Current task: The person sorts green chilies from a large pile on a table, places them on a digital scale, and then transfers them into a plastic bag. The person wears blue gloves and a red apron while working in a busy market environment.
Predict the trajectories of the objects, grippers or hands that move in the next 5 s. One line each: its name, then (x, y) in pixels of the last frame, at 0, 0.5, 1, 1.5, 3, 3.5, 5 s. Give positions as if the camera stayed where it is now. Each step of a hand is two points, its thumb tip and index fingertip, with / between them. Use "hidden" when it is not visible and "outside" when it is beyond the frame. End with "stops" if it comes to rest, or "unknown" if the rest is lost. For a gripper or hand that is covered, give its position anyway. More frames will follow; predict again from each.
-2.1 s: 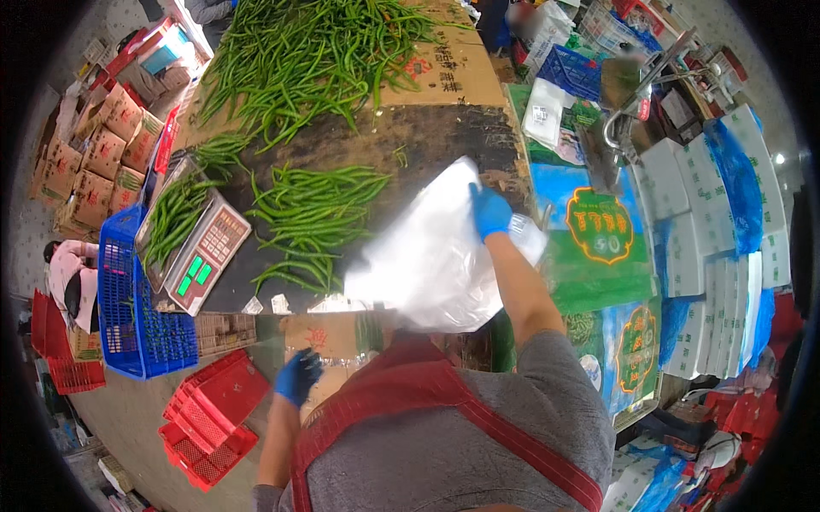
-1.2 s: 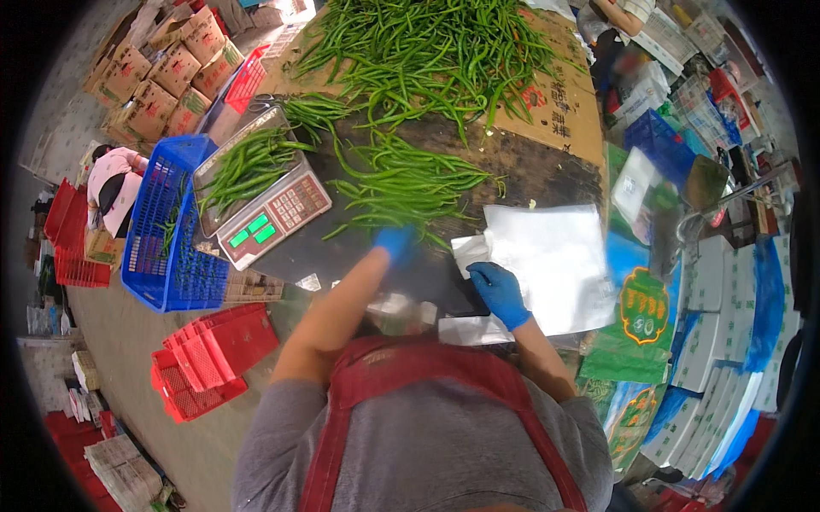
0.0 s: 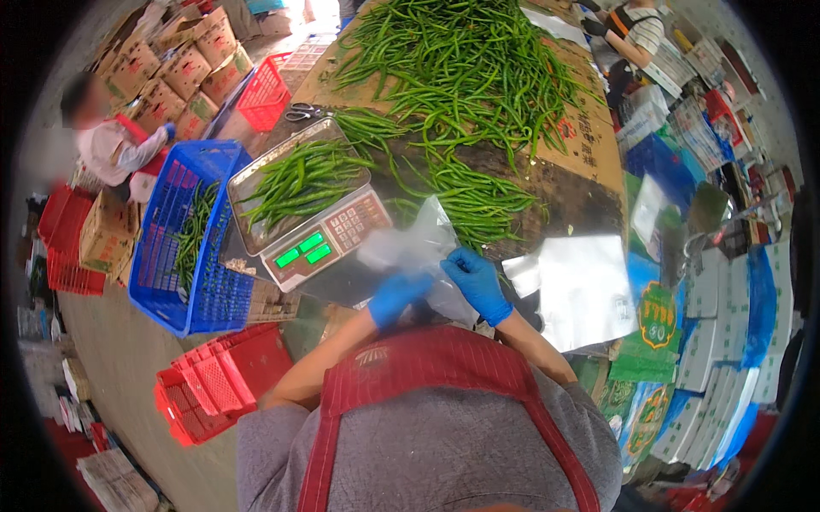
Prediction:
clear plastic bag: (420, 253) (413, 258) (425, 260) (377, 296) (396, 279) stops
bunch of green chilies: (305, 177) (305, 177) (305, 177) (305, 177) (305, 160) (325, 131) (399, 182)
left hand: (426, 279)/(432, 281) (406, 270)/(403, 266) (396, 261)/(387, 239) (307, 272)/(322, 265) (329, 267)/(344, 261) (338, 257)/(341, 252) (329, 250)/(340, 245)
right hand: (446, 264)/(449, 263) (457, 254)/(455, 244) (460, 213)/(459, 204) (408, 286)/(396, 279) (328, 161)/(312, 129) (325, 139)/(326, 108) (390, 189)/(397, 167)

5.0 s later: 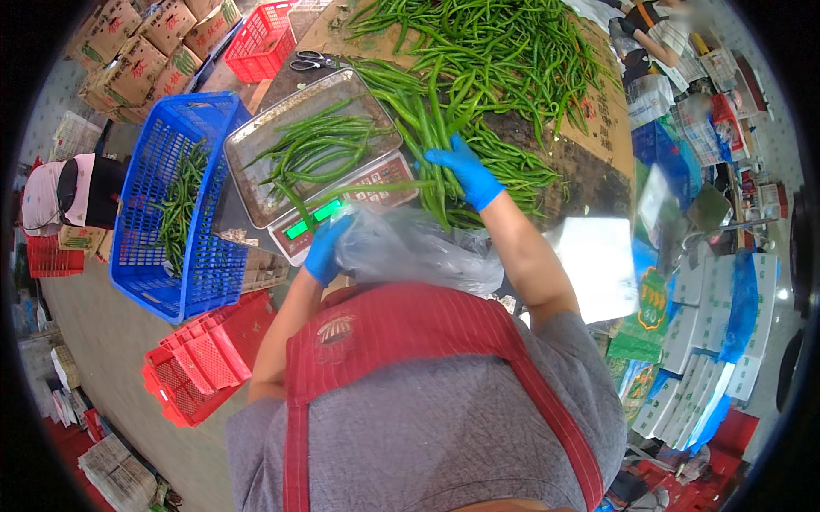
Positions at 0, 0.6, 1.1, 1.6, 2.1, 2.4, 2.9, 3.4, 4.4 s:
clear plastic bag: (416, 252) (386, 257) (384, 265) (383, 263) (385, 264) (374, 260) (404, 270) (397, 266) (383, 265)
bunch of green chilies: (433, 147) (400, 244) (404, 255) (395, 263) (403, 272) (399, 270) (414, 274) (401, 276) (399, 270)
left hand: (347, 218)/(357, 212) (349, 239)/(359, 223) (332, 241)/(333, 235) (327, 234)/(327, 228) (336, 255)/(336, 238) (333, 253)/(331, 231) (390, 253)/(394, 235) (373, 245)/(372, 230) (337, 260)/(320, 225)
right hand: (427, 156)/(429, 130) (426, 271)/(404, 230) (437, 281)/(415, 243) (429, 284)/(409, 252) (414, 262)/(408, 249) (402, 262)/(401, 256) (409, 253)/(400, 255) (405, 260)/(400, 251) (421, 262)/(403, 248)

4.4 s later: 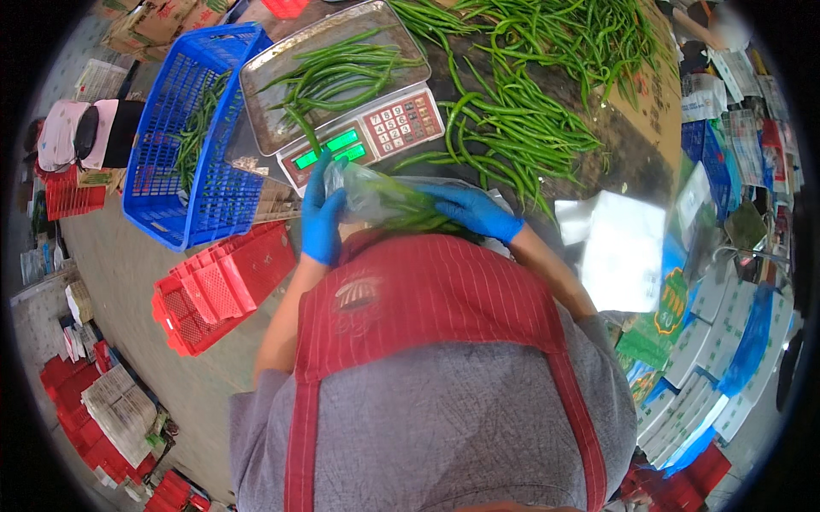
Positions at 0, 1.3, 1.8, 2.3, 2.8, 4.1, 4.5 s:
clear plastic bag: (395, 205) (413, 211) (392, 211) (403, 203) (406, 203) (403, 207) (409, 201)
bunch of green chilies: (413, 214) (431, 212) (417, 217) (406, 213) (406, 217) (424, 209) (414, 210)
long green chili: (310, 134) (310, 134) (310, 134) (310, 134) (310, 134) (369, 113) (452, 198)
long green chili: (400, 191) (141, 87) hidden hidden hidden hidden hidden
left hand: (344, 195)/(330, 155) (355, 219)/(359, 185) (345, 215)/(340, 182) (346, 210)/(336, 175) (385, 215)/(384, 202) (372, 214)/(379, 191) (358, 209)/(347, 165)
right hand: (437, 208)/(420, 190) (377, 88)/(378, 88) (420, 187)/(426, 177) (425, 202)/(426, 191) (420, 209)/(417, 199) (358, 134)/(351, 129) (457, 207)/(448, 184)

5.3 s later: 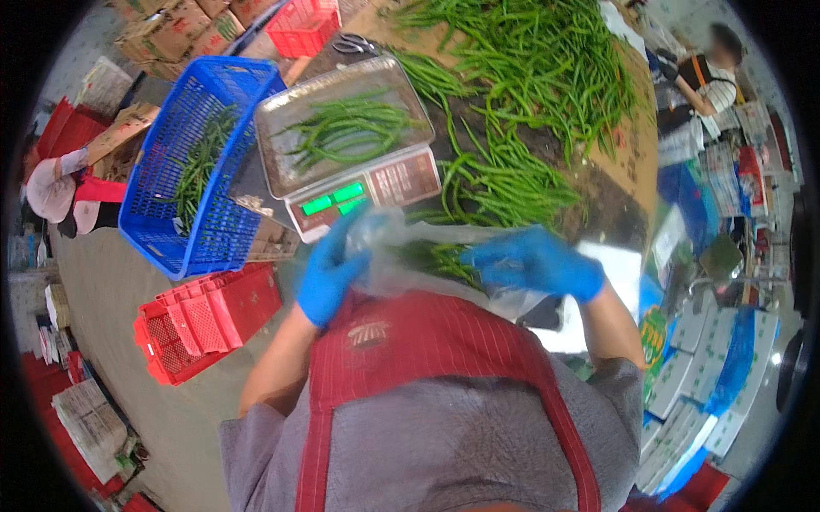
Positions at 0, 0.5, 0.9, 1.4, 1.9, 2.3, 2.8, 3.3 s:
clear plastic bag: (429, 260) (418, 252) (436, 249) (475, 251) (464, 270) (454, 252) (475, 265) (478, 265)
bunch of green chilies: (442, 261) (426, 256) (440, 255) (452, 254) (478, 281) (444, 258) (476, 273) (499, 283)
bunch of green chilies: (348, 128) (336, 133) (356, 115) (492, 102) (468, 194) (440, 242) (481, 267) (501, 278)
left hand: (367, 261)/(360, 207) (355, 260)/(363, 229) (367, 239)/(375, 211) (378, 221)/(378, 172) (387, 232)/(386, 177) (371, 241)/(361, 174) (363, 293)/(381, 241) (376, 266)/(386, 219)
right hand: (485, 268)/(471, 242) (367, 159)/(340, 104) (372, 130)/(361, 102) (496, 159)/(457, 132) (464, 257)/(435, 214) (467, 271)/(452, 240) (513, 218)/(517, 198) (547, 184)/(547, 175)

